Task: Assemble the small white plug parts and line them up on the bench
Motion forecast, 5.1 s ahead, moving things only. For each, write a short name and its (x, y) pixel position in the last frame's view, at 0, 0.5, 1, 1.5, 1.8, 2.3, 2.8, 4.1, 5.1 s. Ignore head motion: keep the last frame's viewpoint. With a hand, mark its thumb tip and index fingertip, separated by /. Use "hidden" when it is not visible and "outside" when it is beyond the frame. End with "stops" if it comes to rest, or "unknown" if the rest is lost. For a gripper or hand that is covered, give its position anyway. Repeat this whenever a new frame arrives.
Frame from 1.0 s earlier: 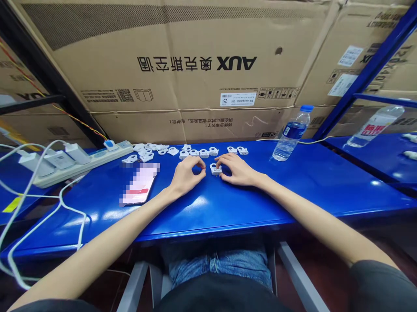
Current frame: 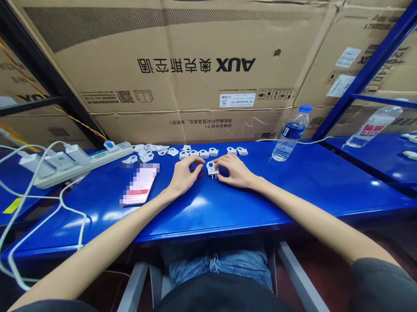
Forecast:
white plug part with ring: (212, 168) (211, 166) (210, 167) (210, 165) (217, 153) (222, 151) (222, 152) hidden hidden
left hand: (203, 165)/(205, 164) (209, 166)/(208, 167) (207, 164)/(207, 164) (205, 165)/(207, 164) (202, 164)/(204, 164) (200, 169)/(201, 168) (201, 174)/(202, 172) stops
right hand: (218, 175)/(216, 173) (217, 174)/(214, 171) (215, 173)/(213, 172) (215, 172)/(213, 170) (220, 157)/(220, 154) (226, 154)/(225, 152) (226, 154)/(225, 152) (212, 158)/(213, 151) (215, 163)/(213, 158)

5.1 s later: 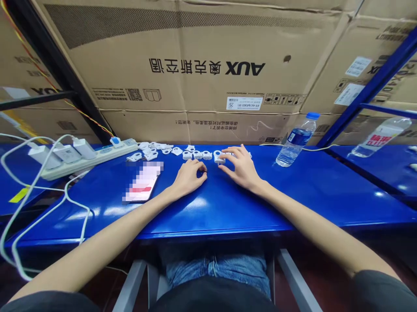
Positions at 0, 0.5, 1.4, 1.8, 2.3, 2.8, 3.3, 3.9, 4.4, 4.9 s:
white plug part with ring: (219, 157) (218, 160) (215, 162) (213, 164) (212, 164) (212, 164) (216, 153) (217, 153) hidden hidden
left hand: (205, 174)/(206, 173) (206, 174)/(210, 172) (212, 165)/(211, 166) (210, 163)/(209, 163) (208, 162)/(206, 164) (209, 164)/(205, 167) (203, 172)/(205, 172) (202, 173)/(203, 173) (202, 169)/(202, 170) (202, 165)/(207, 164)
right hand: (219, 165)/(218, 159) (218, 168)/(216, 162) (216, 170)/(214, 164) (214, 171)/(212, 165) (213, 171)/(211, 165) (213, 172)/(211, 166) (217, 158)/(216, 153) (218, 158)/(218, 153) (209, 162)/(209, 155) (212, 163)/(211, 161)

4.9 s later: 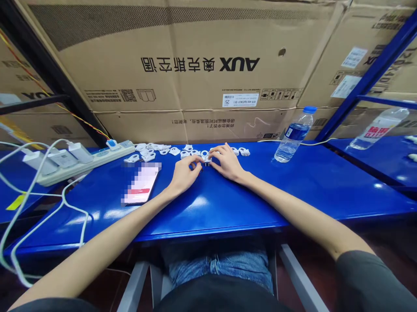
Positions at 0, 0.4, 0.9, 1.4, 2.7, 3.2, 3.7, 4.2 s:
left hand: (199, 165)/(205, 163) (197, 162)/(202, 164) (200, 161)/(203, 160) (200, 161)/(202, 161) (202, 172)/(203, 172) (199, 168)/(202, 168) (196, 166)/(199, 166) (190, 153)/(191, 153)
right hand: (210, 161)/(209, 160) (211, 164)/(208, 162) (210, 164)/(207, 163) (209, 163)/(206, 162) (208, 154)/(207, 152) (209, 155)/(206, 149) (198, 156)/(197, 154) (208, 162)/(206, 160)

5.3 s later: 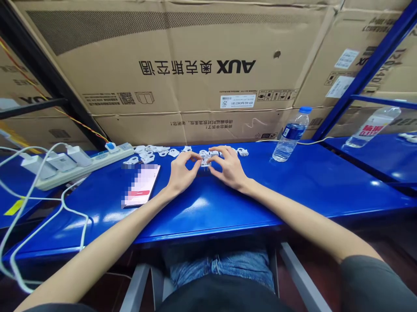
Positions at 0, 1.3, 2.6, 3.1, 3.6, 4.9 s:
white plug part with ring: (184, 156) (184, 156) (184, 156) (187, 143) (203, 154) (193, 158)
white plug part with ring: (205, 160) (201, 156) (194, 156) stops
left hand: (200, 160)/(201, 160) (196, 166)/(197, 168) (195, 175)/(197, 174) (194, 175)/(198, 174) (194, 162)/(198, 159) (186, 154)/(185, 151)
right hand: (210, 165)/(207, 163) (206, 159)/(204, 157) (187, 161)/(186, 156) (193, 153)/(191, 146) (209, 164)/(206, 158) (199, 166)/(196, 159)

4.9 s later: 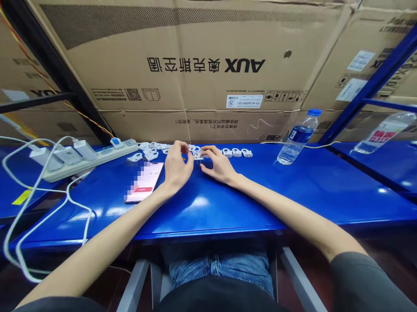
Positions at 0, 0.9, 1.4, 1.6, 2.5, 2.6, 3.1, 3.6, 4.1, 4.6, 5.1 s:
white plug part with ring: (197, 157) (188, 156) stops
left hand: (190, 152)/(189, 149) (185, 153)/(184, 146) (208, 170)/(203, 160) (210, 173)/(206, 161) (204, 165)/(195, 152) (207, 165)/(196, 152) (210, 185)/(203, 169) (192, 145)/(184, 137) (170, 174)/(183, 162) (187, 161)/(188, 153) (203, 192)/(197, 175)
right hand: (202, 164)/(200, 157) (190, 159)/(190, 155) (216, 169)/(218, 156) (218, 172)/(221, 160) (218, 171)/(222, 160) (221, 163)/(225, 154) (219, 182)/(222, 169) (240, 138)/(246, 126) (254, 171)/(242, 160) (244, 157)/(236, 148) (214, 191)/(221, 174)

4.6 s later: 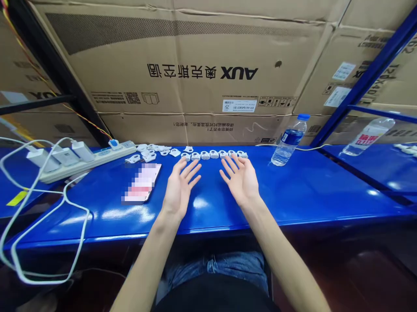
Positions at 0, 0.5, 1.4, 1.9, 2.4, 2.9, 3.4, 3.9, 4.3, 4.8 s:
left hand: (185, 162)/(186, 155) (200, 192)/(194, 176) (201, 171)/(196, 159) (206, 163)/(205, 155) (206, 170)/(206, 160) (186, 168)/(193, 160) (182, 166)/(193, 161) (200, 169)/(206, 167) (201, 170)/(208, 165) (202, 170)/(207, 160)
right hand: (239, 159)/(231, 150) (211, 191)/(217, 175) (218, 173)/(222, 159) (218, 162)/(219, 153) (219, 171)/(220, 160) (210, 162)/(211, 154) (214, 168)/(212, 160) (215, 166)/(213, 160) (219, 164)/(218, 160) (218, 166)/(217, 159)

